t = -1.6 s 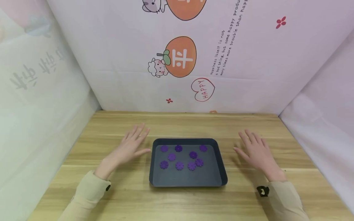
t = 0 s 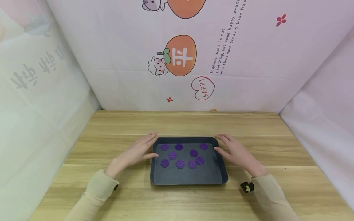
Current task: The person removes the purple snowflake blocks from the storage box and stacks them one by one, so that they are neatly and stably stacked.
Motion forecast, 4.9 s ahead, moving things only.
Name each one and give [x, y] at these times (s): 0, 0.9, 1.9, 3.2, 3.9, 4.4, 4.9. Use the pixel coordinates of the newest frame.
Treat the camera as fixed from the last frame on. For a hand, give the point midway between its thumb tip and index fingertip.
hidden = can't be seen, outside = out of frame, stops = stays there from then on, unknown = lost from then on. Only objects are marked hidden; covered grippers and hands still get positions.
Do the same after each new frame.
right hand: [219, 143] [209, 144] [204, 155] [204, 162] stops

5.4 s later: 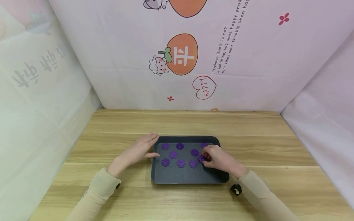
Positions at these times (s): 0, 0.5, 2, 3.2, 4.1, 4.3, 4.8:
purple snowflake block: [201, 159] [206, 154] [224, 149] [236, 154] [240, 156] stops
right hand: [206, 160] [211, 155] [230, 151] [241, 156] [245, 158] stops

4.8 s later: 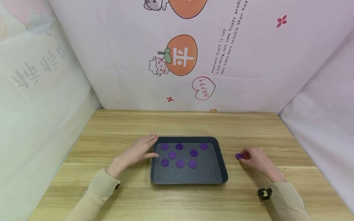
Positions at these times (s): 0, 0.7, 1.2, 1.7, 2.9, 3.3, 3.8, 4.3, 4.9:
right hand: [244, 159] [244, 159] [241, 155] [237, 152] [211, 156] [206, 158] [202, 160] [199, 162] [196, 162]

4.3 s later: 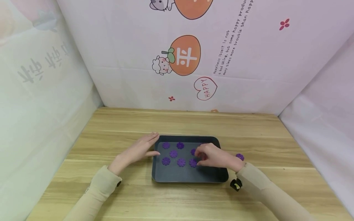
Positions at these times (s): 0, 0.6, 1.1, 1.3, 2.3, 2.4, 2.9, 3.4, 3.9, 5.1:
purple snowflake block: [193, 163] [193, 163] [193, 163] [193, 163] [193, 163] [193, 163] [193, 163] [193, 163] [195, 162] [211, 151]
right hand: [200, 161] [197, 161] [197, 163] [197, 163] [197, 163] [197, 163] [197, 163] [197, 163] [199, 162] [216, 152]

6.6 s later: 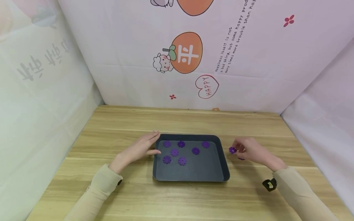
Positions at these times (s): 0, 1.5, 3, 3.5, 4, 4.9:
purple snowflake block: [233, 150] [241, 154] stops
right hand: [238, 152] [246, 157] [246, 157] [246, 156] [242, 152] [230, 145]

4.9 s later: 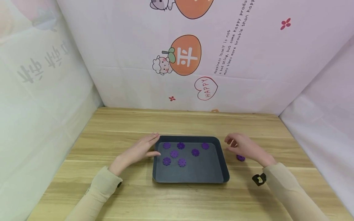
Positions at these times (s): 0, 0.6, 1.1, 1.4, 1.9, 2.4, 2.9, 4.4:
right hand: [229, 146] [221, 145] [215, 145] [212, 145] [210, 145] stops

